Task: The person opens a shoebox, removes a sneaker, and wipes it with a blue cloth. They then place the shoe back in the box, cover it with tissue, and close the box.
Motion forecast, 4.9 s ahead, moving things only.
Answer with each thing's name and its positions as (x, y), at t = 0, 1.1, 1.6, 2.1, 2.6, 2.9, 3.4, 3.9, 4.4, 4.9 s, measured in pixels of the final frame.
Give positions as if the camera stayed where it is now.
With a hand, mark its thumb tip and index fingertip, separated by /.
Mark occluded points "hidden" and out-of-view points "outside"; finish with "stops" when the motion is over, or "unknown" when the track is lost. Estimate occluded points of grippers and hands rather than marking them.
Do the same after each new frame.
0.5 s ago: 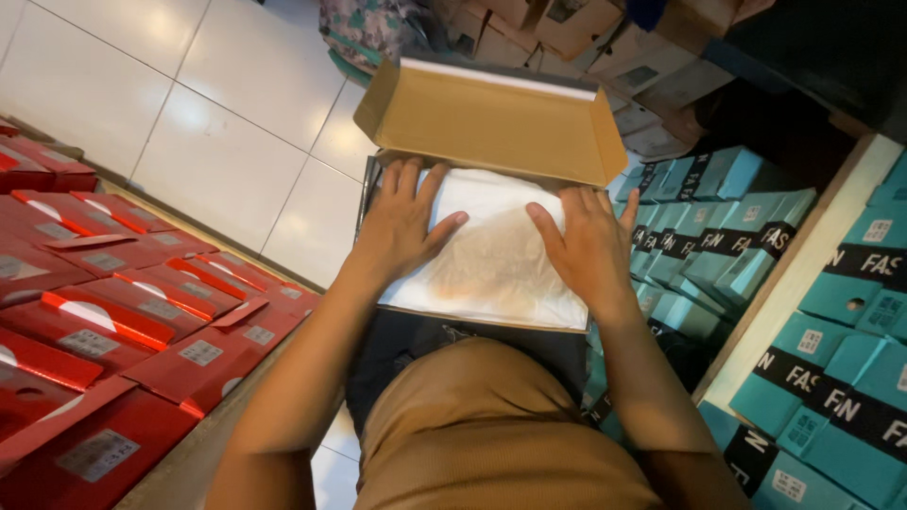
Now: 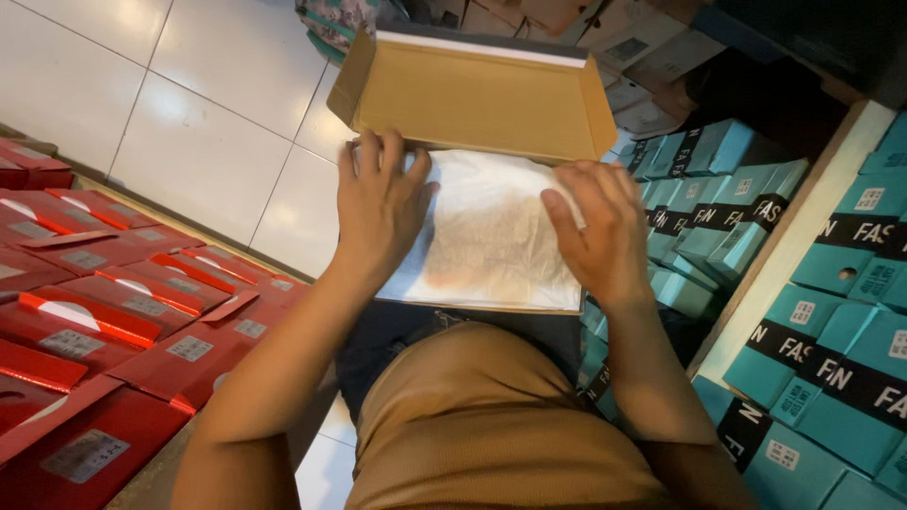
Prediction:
dark New Balance shoebox: (473, 181) (473, 181) (473, 181) (473, 181) (473, 181) (473, 181) (473, 181) (473, 181) (473, 181) (468, 206)
white tissue paper: (483, 234) (477, 229) (467, 262) (470, 260) (478, 261) (473, 257) stops
left hand: (435, 194)/(421, 165) (435, 199)/(417, 155) (414, 220)/(403, 211) (413, 210)/(405, 203) (443, 219)/(414, 213) (428, 224)/(402, 193) (437, 205)/(415, 191) (434, 214)/(412, 212) (421, 213)/(402, 209) (298, 89)/(343, 99)
right hand: (544, 200)/(557, 178) (534, 209)/(563, 197) (503, 222)/(517, 199) (509, 211)/(518, 205) (503, 196)/(516, 216) (502, 187)/(518, 209) (573, 191)/(564, 187) (512, 217)/(529, 209) (541, 211)/(561, 202) (645, 109)/(591, 139)

